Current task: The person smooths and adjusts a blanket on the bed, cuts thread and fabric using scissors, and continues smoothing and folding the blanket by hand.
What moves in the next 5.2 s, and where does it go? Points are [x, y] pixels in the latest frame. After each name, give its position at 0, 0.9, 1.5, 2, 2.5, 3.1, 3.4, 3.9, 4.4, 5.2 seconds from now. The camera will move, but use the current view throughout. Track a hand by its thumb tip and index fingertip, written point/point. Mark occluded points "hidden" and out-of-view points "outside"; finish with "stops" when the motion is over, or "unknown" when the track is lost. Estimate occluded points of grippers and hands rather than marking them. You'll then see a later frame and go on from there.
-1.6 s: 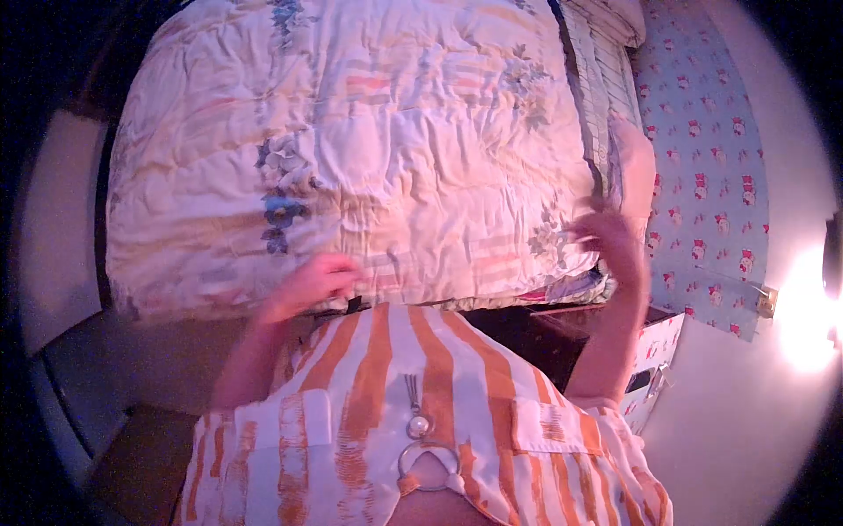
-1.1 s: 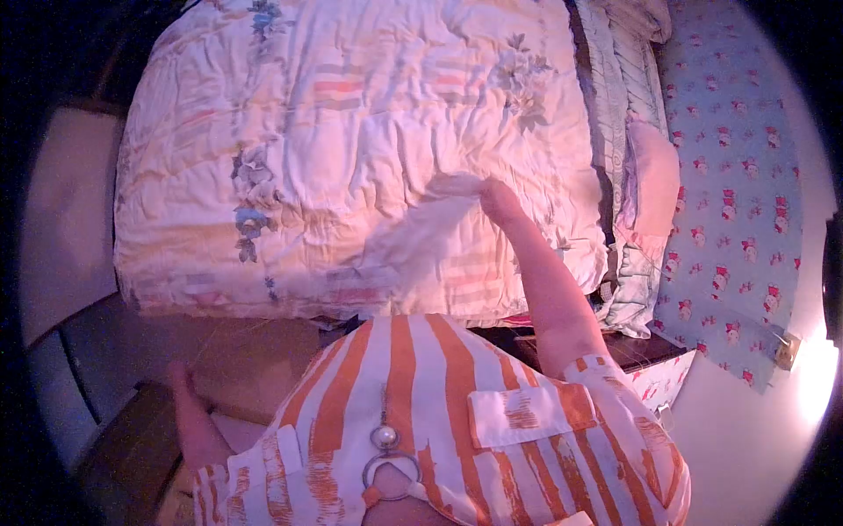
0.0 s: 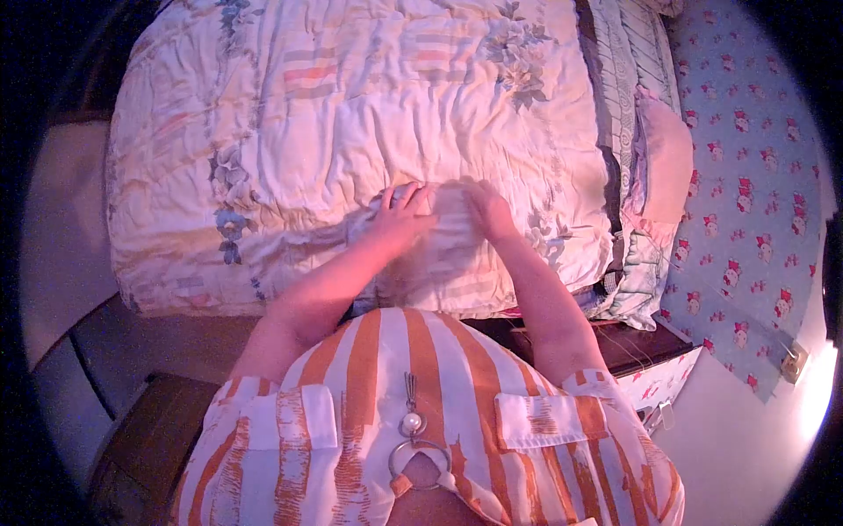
floral quilt with patchwork backing: [353, 145] [350, 143] [377, 117] [388, 107] [350, 147] [353, 145] [358, 140] [364, 138] [363, 142] [356, 141]
needle with long white thread: hidden hidden [463, 185] [478, 182] [475, 177] [493, 185] [484, 199] [490, 206] [510, 205] [494, 196]
left hand: [412, 227]/[434, 219] [418, 231]/[431, 223] [414, 228]/[432, 221] [420, 225]/[440, 219] [431, 210]/[440, 196] [443, 199]/[445, 192] [480, 181]/[482, 185] [480, 187]/[484, 192] [511, 208]/[514, 212] [463, 191]/[479, 201]
right hand: [472, 203]/[466, 193] [458, 185]/[449, 176] [464, 200]/[464, 191] [477, 184]/[478, 187] [478, 175]/[481, 175] [514, 179]/[508, 183] [490, 201]/[496, 202] [499, 214]/[493, 208] [503, 216]/[495, 207] [512, 199]/[501, 195]

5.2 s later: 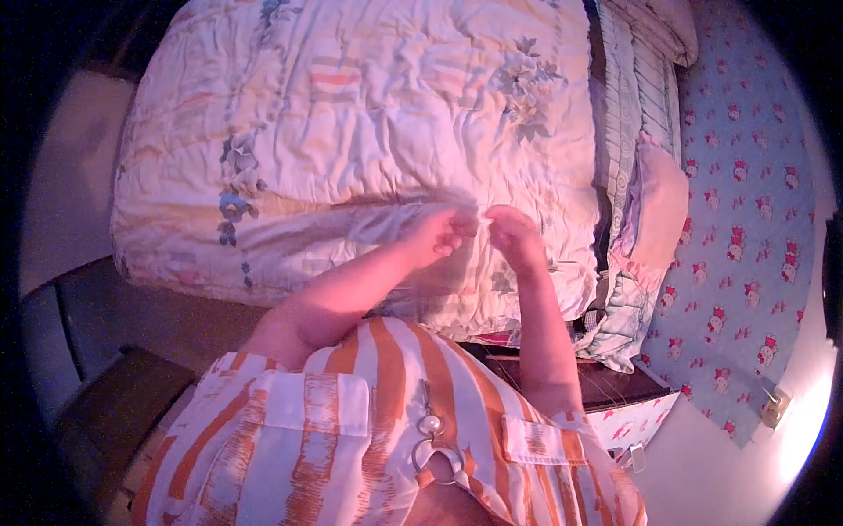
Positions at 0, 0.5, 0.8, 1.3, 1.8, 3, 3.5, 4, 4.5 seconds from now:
floral quilt with patchwork backing: [362, 147] [356, 150] [353, 155] [353, 155] [341, 160] [374, 121] [374, 121] [403, 124] [405, 122]
needle with long white thread: [483, 217] [487, 251] [519, 277] [585, 335] [656, 405] [708, 443] [707, 352] [705, 338] [707, 337]
left hand: [454, 209]/[469, 221] [482, 216]/[490, 218] [530, 341]/[534, 345] [510, 273]/[516, 286] [503, 218]/[502, 221] unknown
right hand: [500, 221]/[490, 217] [500, 289]/[492, 285] [496, 251]/[487, 259] [638, 242]/[624, 238] [735, 455]/[719, 457] [389, 292]/[384, 287] [524, 236]/[523, 232] [539, 242]/[539, 226] [534, 223]/[531, 208]

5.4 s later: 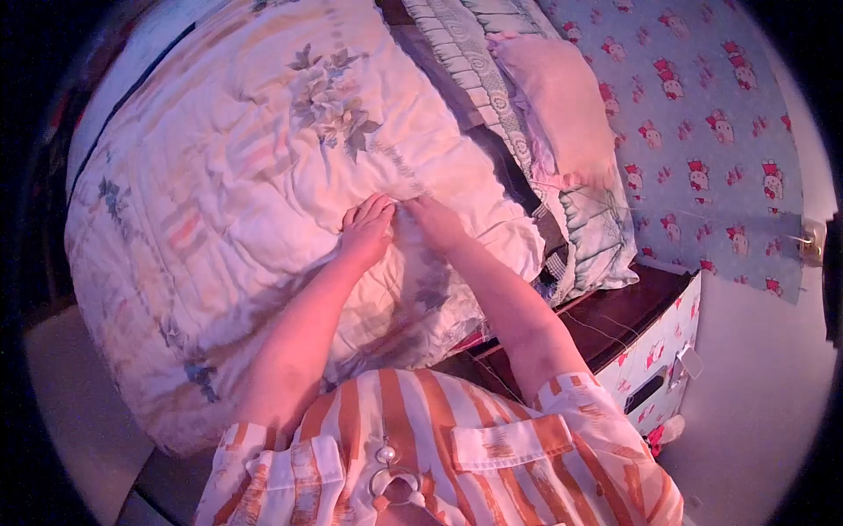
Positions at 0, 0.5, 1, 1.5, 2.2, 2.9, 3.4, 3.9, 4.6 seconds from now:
floral quilt with patchwork backing: [270, 210] [272, 202] [269, 205] [246, 226] [242, 223] [236, 236] [237, 270] [231, 270] [198, 272]
needle with long white thread: [685, 214] [689, 213] [672, 207] [616, 200] [641, 204] hidden hidden hidden [722, 311]
left hand: [386, 239]/[392, 206] [386, 238]/[394, 207] [458, 201]/[459, 192] [384, 203]/[391, 206] [381, 201]/[386, 202] [395, 191]/[397, 190] [435, 200]/[421, 184] [432, 202]/[412, 182] [542, 290]/[543, 238]
right hand: [419, 221]/[408, 207] [494, 173]/[527, 151] [498, 170]/[495, 165] [392, 261]/[389, 227] [405, 205]/[404, 195] [424, 188]/[426, 186] [467, 162]/[467, 167] [696, 146]/[695, 154] unknown

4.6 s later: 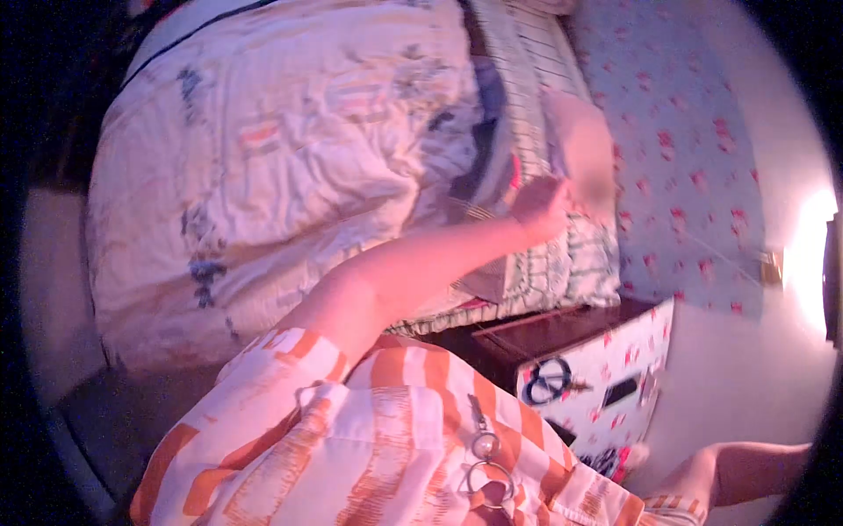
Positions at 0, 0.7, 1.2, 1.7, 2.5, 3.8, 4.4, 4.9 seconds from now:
needle with long white thread: [685, 237] [683, 403] hidden outside outside [492, 378] [346, 411] hidden
left hand: [568, 224]/[573, 188] [657, 317]/[595, 343] unknown

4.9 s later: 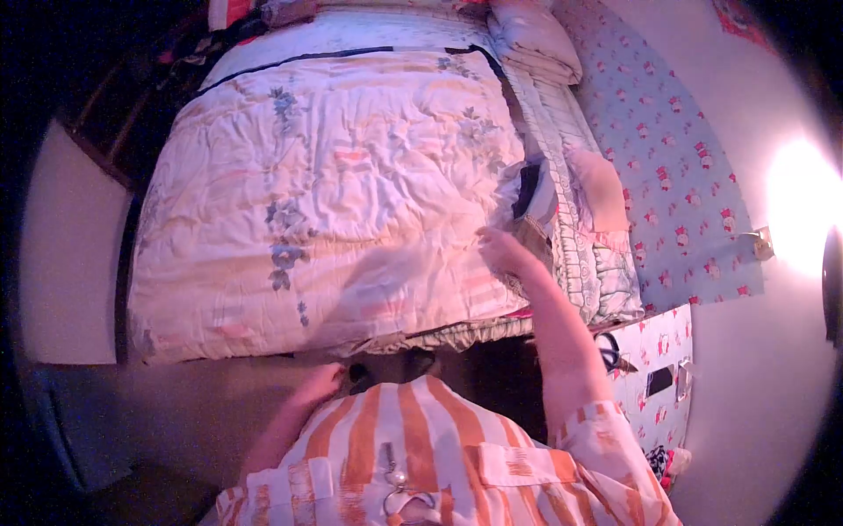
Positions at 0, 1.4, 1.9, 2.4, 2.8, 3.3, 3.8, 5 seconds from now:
floral quilt with patchwork backing: [336, 197] [382, 205] [384, 205] [387, 203] [381, 193] [367, 197] [370, 192] [389, 175]
needle with long white thread: hidden [664, 224] [660, 226] [664, 230] [648, 196] [643, 200] [647, 201] hidden
left hand: [341, 376]/[344, 372] [448, 201]/[448, 181] [447, 202]/[448, 182] [447, 203]/[447, 183] [463, 175]/[456, 166] [477, 157]/[472, 156] [479, 158]/[474, 158] [481, 155]/[474, 147]
right hand: [480, 253]/[476, 235] [543, 178]/[551, 173] [534, 169]/[546, 168] [535, 167]/[551, 162] [508, 154]/[510, 151] [490, 163]/[489, 159] [496, 157]/[496, 153] [504, 149]/[501, 151]

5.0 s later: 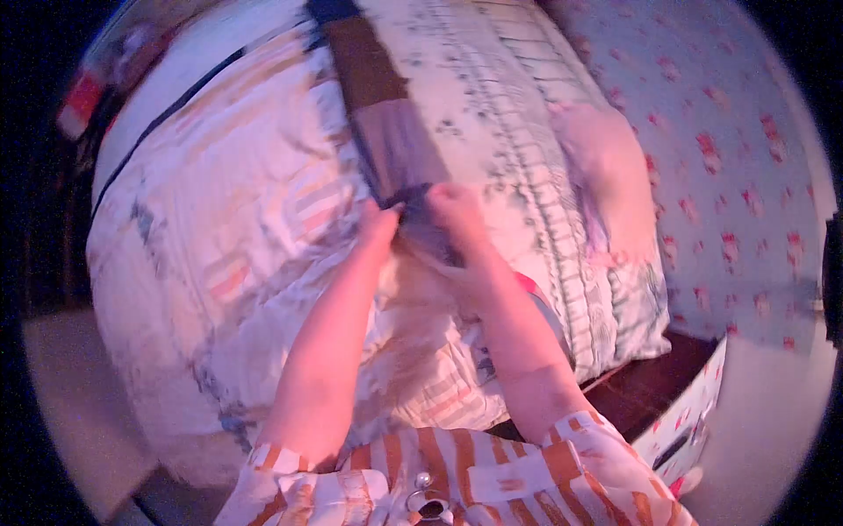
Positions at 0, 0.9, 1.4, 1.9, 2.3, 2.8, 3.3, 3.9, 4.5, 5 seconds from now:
floral quilt with patchwork backing: [296, 250] [371, 297] [360, 303] [360, 301] [359, 302] [366, 303] [408, 365] [447, 376] stops
black-handled scissors: hidden [613, 504] [622, 507] [617, 501] [666, 520] [683, 518] outside outside outside outside
needle with long white thread: hidden [657, 363] [650, 420] [650, 406] [657, 411] [657, 429] [658, 427] [675, 447] hidden hidden
left hand: [399, 205]/[384, 192] [390, 181]/[393, 179] [394, 178]/[396, 174] [395, 185]/[398, 180] [395, 183]/[398, 179] [400, 182]/[401, 182] [514, 253]/[516, 247] [649, 486]/[645, 484] [626, 477]/[647, 464] [608, 512]/[608, 507]
right hand: [431, 196]/[428, 199] [647, 392]/[648, 383] [614, 491]/[625, 485] [614, 485]/[628, 473] [655, 498]/[662, 480] [675, 501]/[692, 494] [655, 514]/[666, 495] [642, 522]/[654, 499] [669, 517]/[684, 508] [680, 519]/[689, 515]

